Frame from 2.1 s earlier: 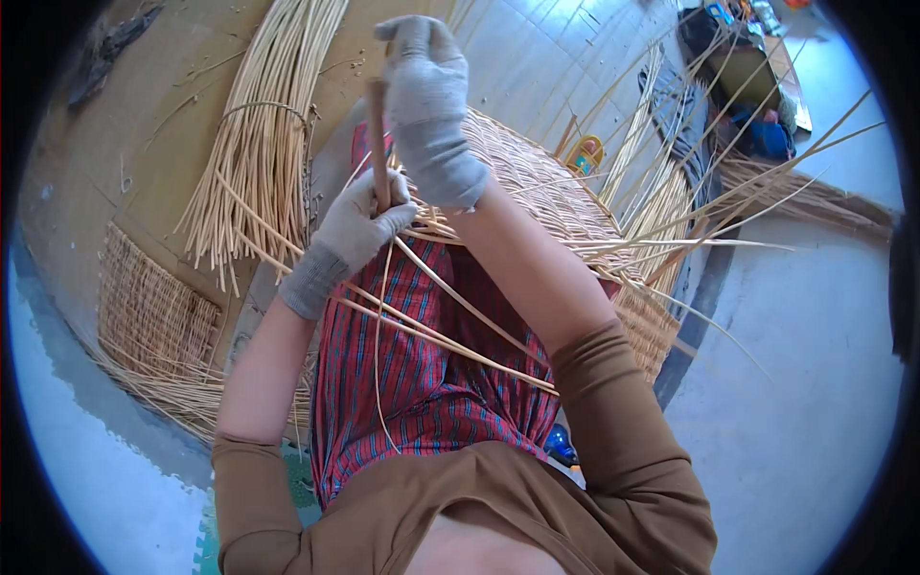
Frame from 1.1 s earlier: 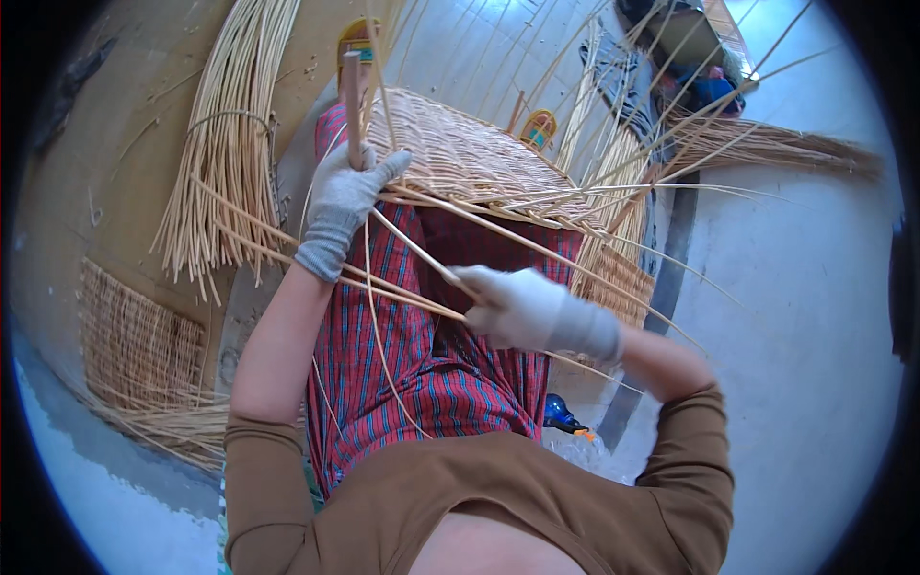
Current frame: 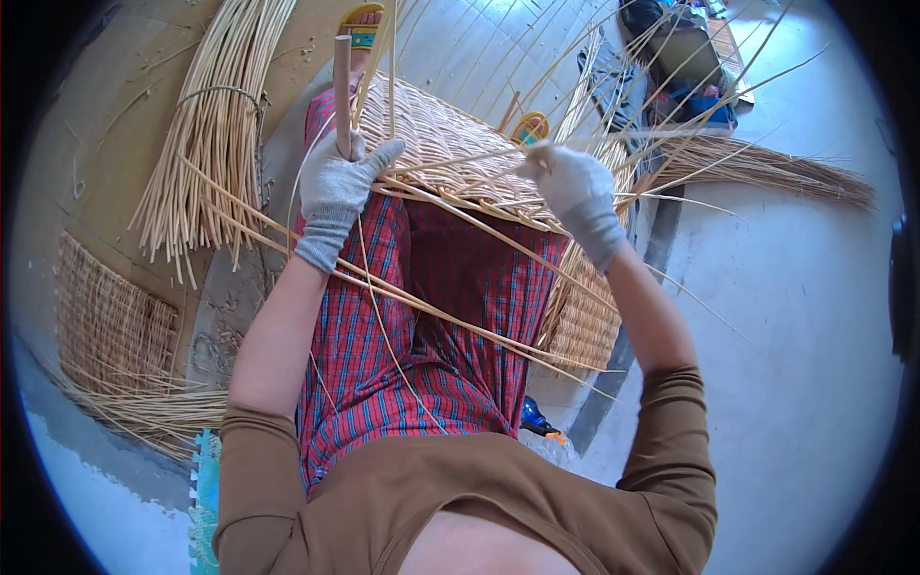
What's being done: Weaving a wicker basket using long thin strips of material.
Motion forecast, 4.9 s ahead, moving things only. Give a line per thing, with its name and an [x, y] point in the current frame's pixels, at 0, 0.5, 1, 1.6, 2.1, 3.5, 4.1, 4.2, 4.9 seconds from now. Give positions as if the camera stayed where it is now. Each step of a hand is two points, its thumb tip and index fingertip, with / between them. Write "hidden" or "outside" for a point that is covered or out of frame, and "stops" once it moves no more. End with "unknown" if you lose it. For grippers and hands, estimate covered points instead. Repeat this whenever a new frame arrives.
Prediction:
left hand: [395, 151]/[359, 158] [391, 151]/[355, 164] [386, 152]/[350, 159] [411, 191]/[446, 158] [419, 193]/[448, 164] [425, 177]/[436, 162] [423, 197]/[460, 164] [420, 194]/[463, 163] [411, 176]/[475, 150]
right hand: [517, 173]/[528, 158] [541, 35]/[617, 25] [432, 32]/[443, 22] [386, 10]/[357, 23] [527, 173]/[522, 168] [616, 116]/[666, 92] outside outside [534, 227]/[527, 215]

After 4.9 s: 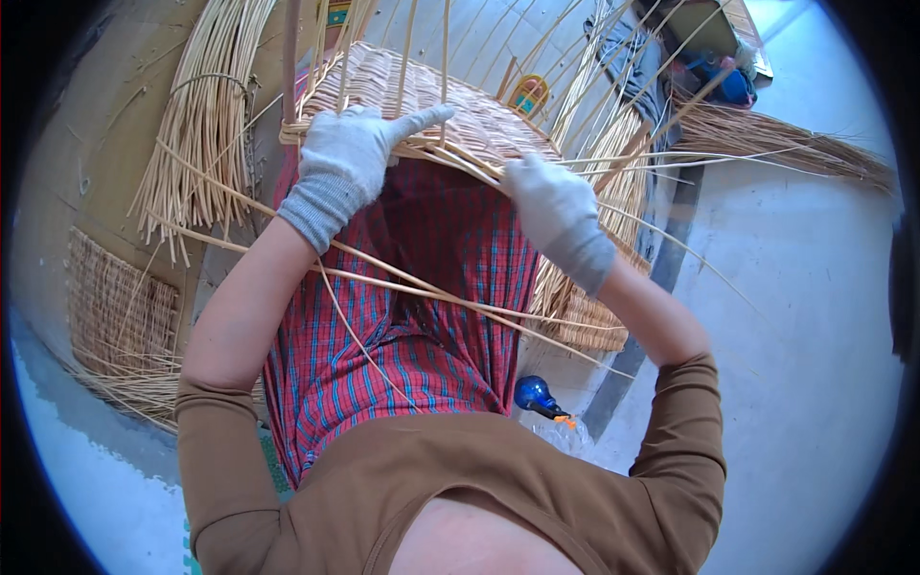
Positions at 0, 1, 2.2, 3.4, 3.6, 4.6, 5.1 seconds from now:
partly woven wicker basket: [424, 112] [415, 113] [445, 113] [450, 113] [435, 104] stops
long thin wicker strip: [395, 287] [380, 277] [530, 216] [561, 188] [534, 188] hidden hidden
left hand: [384, 138]/[447, 105] [434, 165]/[450, 106] [351, 153]/[426, 99] [374, 138]/[433, 101] [426, 147]/[445, 118] [438, 156]/[455, 132] [475, 174]/[506, 126]
right hand: [521, 185]/[513, 174] [435, 302]/[427, 278] [604, 283]/[604, 281] [576, 184]/[599, 178] [574, 181]/[580, 181] [517, 16]/outside [532, 36]/[506, 58]

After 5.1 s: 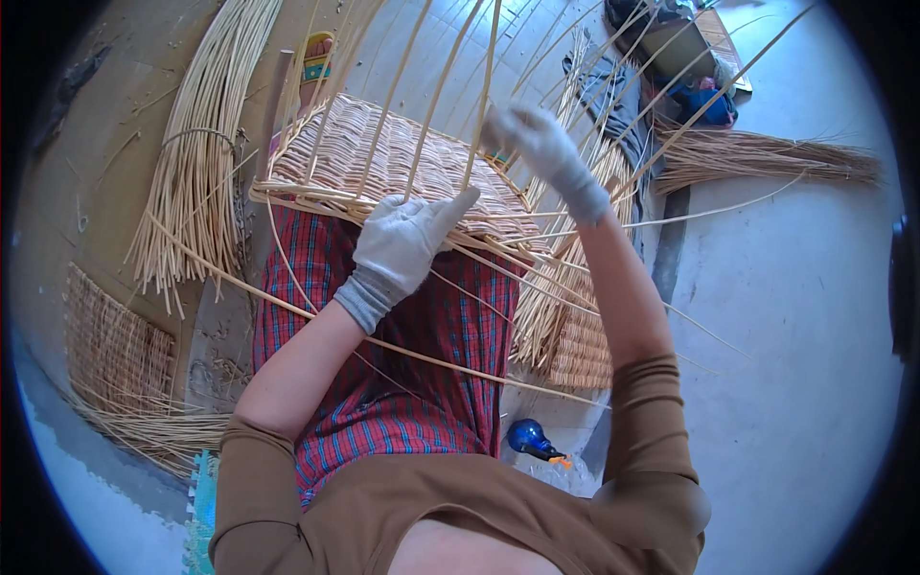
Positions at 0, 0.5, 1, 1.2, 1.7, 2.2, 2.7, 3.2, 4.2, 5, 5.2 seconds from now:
partly woven wicker basket: [402, 170] [409, 171] [406, 176] [406, 181] [416, 180] [409, 179] [413, 184] [434, 186] [430, 192] [442, 187] [462, 205]
left hand: [448, 238]/[475, 191] [444, 244]/[472, 186] [439, 243]/[471, 186] [439, 245]/[464, 206] [418, 228]/[450, 213] [452, 238]/[480, 216] [464, 250]/[487, 229] [481, 247]/[486, 233] [502, 258]/[508, 244] [495, 266]/[515, 234] [502, 268]/[522, 246]
right hand: [497, 97]/[474, 120] [499, 197]/[517, 205] [519, 243]/[532, 250] [508, 282]/[508, 269] [564, 200]/[602, 154] [479, 82]/[477, 89] [554, 294]/[547, 288] [584, 276]/[600, 290] [516, 127]/[520, 117] [552, 178]/[617, 150] [515, 261]/[566, 224]

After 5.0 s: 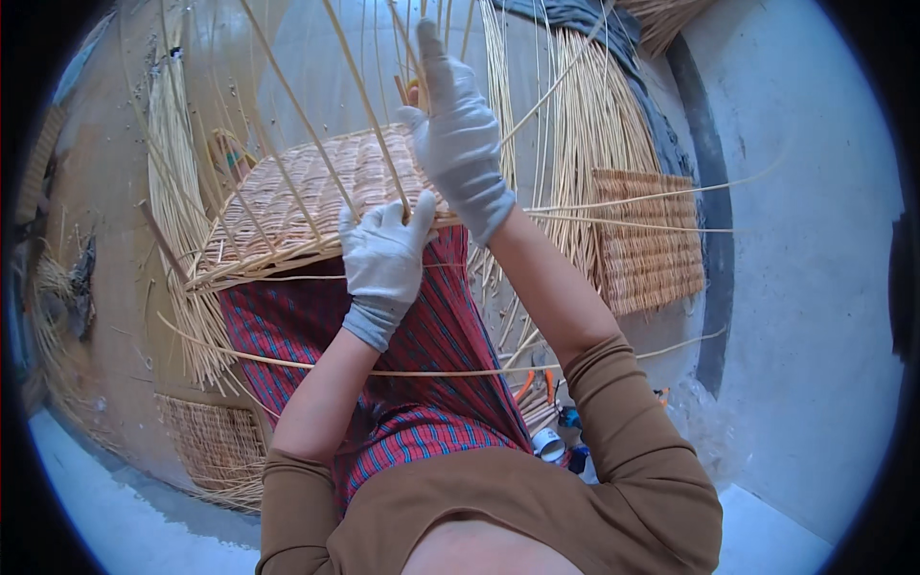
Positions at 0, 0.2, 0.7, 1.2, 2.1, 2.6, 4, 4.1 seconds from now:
partly woven wicker basket: [316, 198] [332, 205] [328, 217] [336, 207] [262, 196] [291, 260] [308, 205] [310, 202]
left hand: [429, 233]/[423, 190] [429, 233]/[431, 200] [447, 197]/[434, 190] [447, 206]/[442, 196] [313, 167]/[300, 155] [279, 405]/[265, 393] [267, 271]/[256, 272] [268, 271]/[256, 272]
right hand: [406, 114]/[432, 32] [440, 218]/[466, 146] [453, 219]/[460, 204] [476, 219]/[466, 207] [401, 187]/[446, 121] [418, 248]/[417, 242] [283, 239]/[270, 210] [311, 237]/[304, 211]

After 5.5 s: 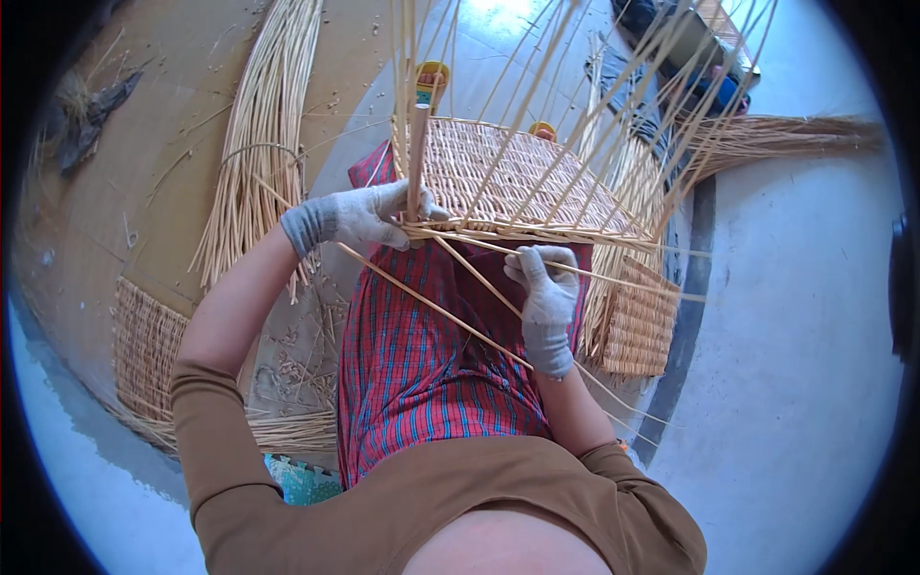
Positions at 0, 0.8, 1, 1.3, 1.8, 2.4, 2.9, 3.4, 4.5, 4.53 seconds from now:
partly woven wicker basket: [510, 184] [506, 183] [505, 183] [507, 181] [521, 182] [496, 178] [519, 189] [487, 185] stops
left hand: [404, 248]/[428, 214] [409, 246]/[423, 221] [410, 252]/[418, 221] [438, 233]/[417, 210] [435, 208]/[407, 204] [434, 198]/[398, 204] [425, 197]/[383, 185] [420, 197]/[377, 184] [418, 213]/[454, 186] [418, 214]/[455, 187]
right hand: [529, 254]/[535, 253] [416, 372]/[413, 365] [520, 280]/[525, 280] [520, 234]/[513, 244] [416, 162]/[423, 154] [533, 187]/[563, 182] [442, 116]/[457, 54] [464, 197]/[475, 186] [507, 203]/[517, 174] [519, 199]/[527, 179]

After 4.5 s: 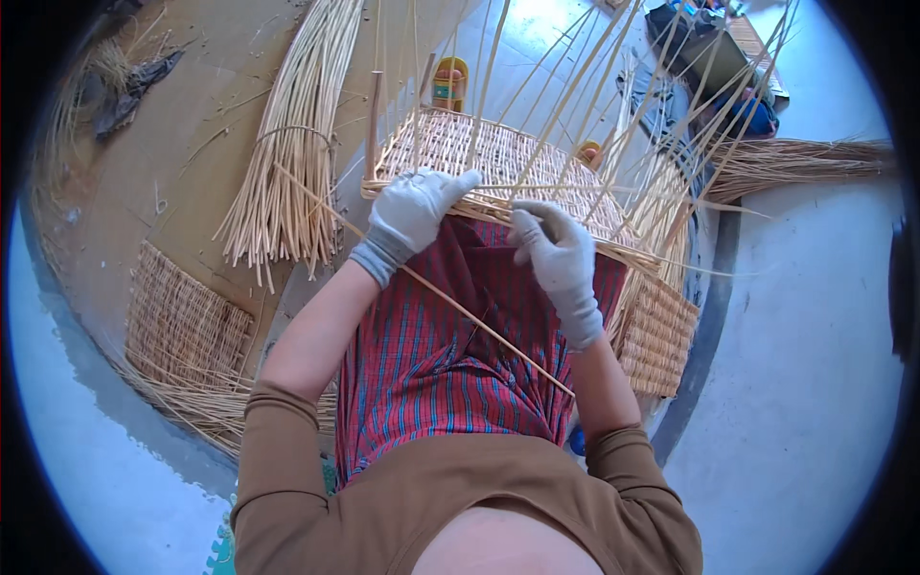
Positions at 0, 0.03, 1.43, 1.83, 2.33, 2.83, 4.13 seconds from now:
partly woven wicker basket: [503, 175] [506, 176] [512, 156] [509, 188] [501, 180] [511, 176] [518, 183]
left hand: [439, 200]/[475, 176] [439, 200]/[475, 177] [469, 166]/[498, 138] [454, 204]/[479, 184] [477, 213]/[502, 194] [487, 206]/[509, 177] [520, 223]/[532, 204]
right hand: [525, 194]/[535, 167] [537, 192]/[545, 173] [500, 178]/[543, 129] [474, 221]/[508, 169] [512, 133]/[581, 110] [589, 170]/[601, 154] [560, 241]/[552, 231]

